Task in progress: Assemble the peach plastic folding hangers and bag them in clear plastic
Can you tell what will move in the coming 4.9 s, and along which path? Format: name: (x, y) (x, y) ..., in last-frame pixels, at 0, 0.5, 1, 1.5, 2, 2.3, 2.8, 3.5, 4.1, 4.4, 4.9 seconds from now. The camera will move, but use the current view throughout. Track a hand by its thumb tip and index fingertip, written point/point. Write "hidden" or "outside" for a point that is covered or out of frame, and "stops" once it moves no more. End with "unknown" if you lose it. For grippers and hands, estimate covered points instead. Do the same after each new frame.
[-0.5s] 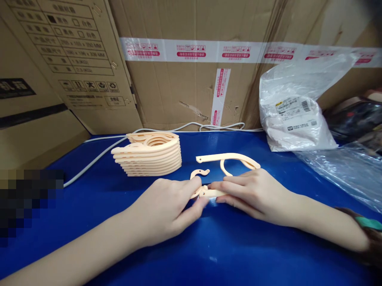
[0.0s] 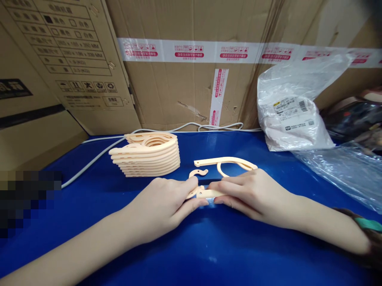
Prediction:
peach folding hanger body: (233, 173) (232, 173) (228, 176) (227, 176) (226, 175) (226, 176) (224, 173) (224, 172) (234, 188) (239, 190) (237, 187)
peach plastic hanger hook: (196, 191) (197, 194) (195, 196) (195, 199) (194, 200) (193, 202) (196, 206) (189, 195) (190, 218) (171, 180) (206, 199)
left hand: (204, 198)/(194, 199) (202, 200)/(193, 195) (203, 198)/(189, 193) (201, 199)/(190, 199) (202, 198)/(188, 204) (199, 198)/(185, 208) (199, 207)/(187, 214) (195, 192)/(185, 200) (189, 224)/(191, 226) (187, 227)/(192, 230) (189, 193)/(201, 203)
right hand: (218, 199)/(209, 195) (215, 200)/(221, 204) (216, 202)/(227, 208) (216, 203)/(225, 208) (216, 202)/(225, 208) (215, 203)/(223, 209) (218, 207)/(223, 208) (230, 167)/(231, 173) (233, 172)/(223, 172) stops

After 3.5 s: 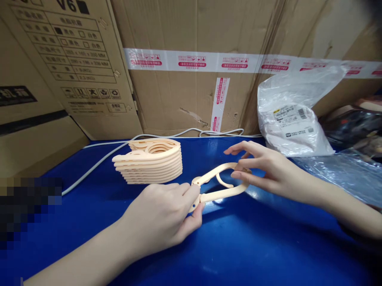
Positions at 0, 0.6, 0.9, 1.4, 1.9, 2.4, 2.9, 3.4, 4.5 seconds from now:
peach folding hanger body: (230, 180) (240, 197) (244, 199) (242, 196) (243, 196) (244, 206) (232, 242) (217, 251) (193, 216)
peach plastic hanger hook: (195, 204) (195, 229) (176, 188) (211, 208) (212, 208) (215, 207) (211, 205) (218, 219) (203, 189)
peach plastic hanger hook: (198, 180) (198, 180) (198, 180) (198, 180) (198, 180) (198, 180) (198, 180) (200, 180) (253, 181)
left hand: (200, 201)/(190, 209) (195, 236)/(197, 237) (192, 238)/(198, 241) (194, 202)/(206, 212) (209, 219)/(208, 216) (208, 212)/(210, 213) (214, 216)/(202, 211) (211, 231)/(209, 224) (198, 199)/(199, 198)
right hand: (236, 175)/(235, 181) (237, 180)/(227, 179) (237, 182)/(227, 176) (237, 183)/(227, 176) (237, 184)/(227, 176) (245, 201)/(251, 202) (248, 251)/(256, 255) (221, 194)/(205, 184) (240, 151)/(233, 160)

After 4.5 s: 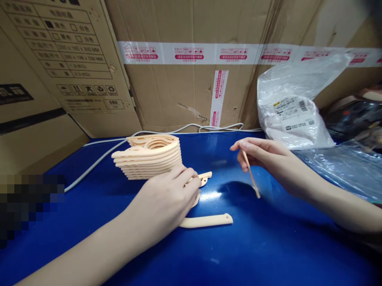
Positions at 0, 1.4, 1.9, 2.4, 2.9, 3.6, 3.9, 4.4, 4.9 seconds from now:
peach folding hanger body: (192, 208) (196, 186) (195, 185) (194, 186) (195, 187) (196, 190) (198, 205) (196, 207) (196, 202)
peach plastic hanger hook: (202, 183) hidden hidden hidden hidden hidden hidden (204, 175) (202, 174)
peach plastic hanger hook: (251, 173) (228, 185) (227, 185) (228, 188) (233, 191) (239, 197) (259, 213) (240, 204) (229, 189)
left hand: (197, 193)/(198, 192) (208, 200)/(209, 198) (209, 198)/(214, 198) (208, 198)/(215, 197) (208, 201)/(213, 201) (210, 204)/(214, 206) (206, 199)/(214, 191) (204, 196)/(210, 183) (204, 193)/(207, 180)
right hand: (238, 144)/(231, 153) (222, 193)/(233, 201) (221, 192)/(226, 199) (226, 193)/(223, 191) (226, 195)/(222, 193) (228, 201)/(231, 202) (245, 248)/(271, 224) (245, 211)/(241, 219) (240, 194)/(230, 202)

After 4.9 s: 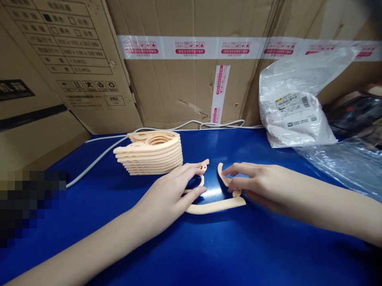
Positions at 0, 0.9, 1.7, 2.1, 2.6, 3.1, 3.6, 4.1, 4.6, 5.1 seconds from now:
peach folding hanger body: (197, 197) (197, 206) (208, 196) (210, 197) (223, 201) (221, 192) (222, 178) (220, 178) (167, 125) (153, 137)
peach plastic hanger hook: (203, 169) (204, 169) hidden hidden (205, 201) (204, 198) (202, 189) (201, 187) (146, 133) hidden
peach plastic hanger hook: (230, 184) hidden (219, 178) (218, 173) (203, 186) (206, 182) (202, 170) (202, 169) (145, 121) hidden
left hand: (204, 188)/(208, 175) (203, 192)/(207, 182) (189, 182)/(207, 177) (194, 182)/(208, 175) (213, 214)/(210, 168) (210, 210)/(216, 172) (208, 197)/(213, 161) (208, 199)/(212, 162) (163, 145)/(159, 109) (143, 147)/(148, 123)
right hand: (240, 189)/(230, 197) (231, 225)/(228, 236) (234, 181)/(229, 191) (224, 179)/(223, 180) (223, 229)/(206, 197) (224, 172)/(224, 172) (227, 164)/(241, 179) (226, 167)/(241, 181) (228, 161)/(219, 166) (219, 190)/(212, 174)

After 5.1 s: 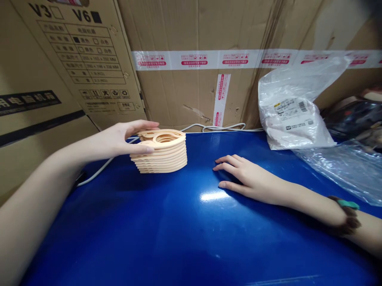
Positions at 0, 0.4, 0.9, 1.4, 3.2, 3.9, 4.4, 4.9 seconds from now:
left hand: (155, 147)/(158, 127) (155, 147)/(158, 127) (155, 146)/(158, 128) (155, 147)/(158, 127) (142, 162)/(140, 158) (141, 161)/(140, 158) unknown

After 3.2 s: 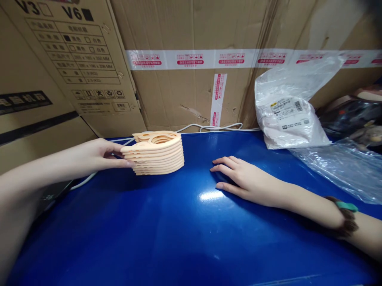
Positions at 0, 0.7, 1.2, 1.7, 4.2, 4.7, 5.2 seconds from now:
clear plastic bag: (342, 168) (342, 168) (342, 168) (342, 168) (234, 189) (221, 220) (239, 224)
right hand: (217, 186)/(211, 173) (217, 187)/(212, 173) (217, 186)/(211, 173) (217, 187)/(212, 173) (239, 235)/(235, 246) (211, 216)/(223, 212) (253, 184)/(270, 193)

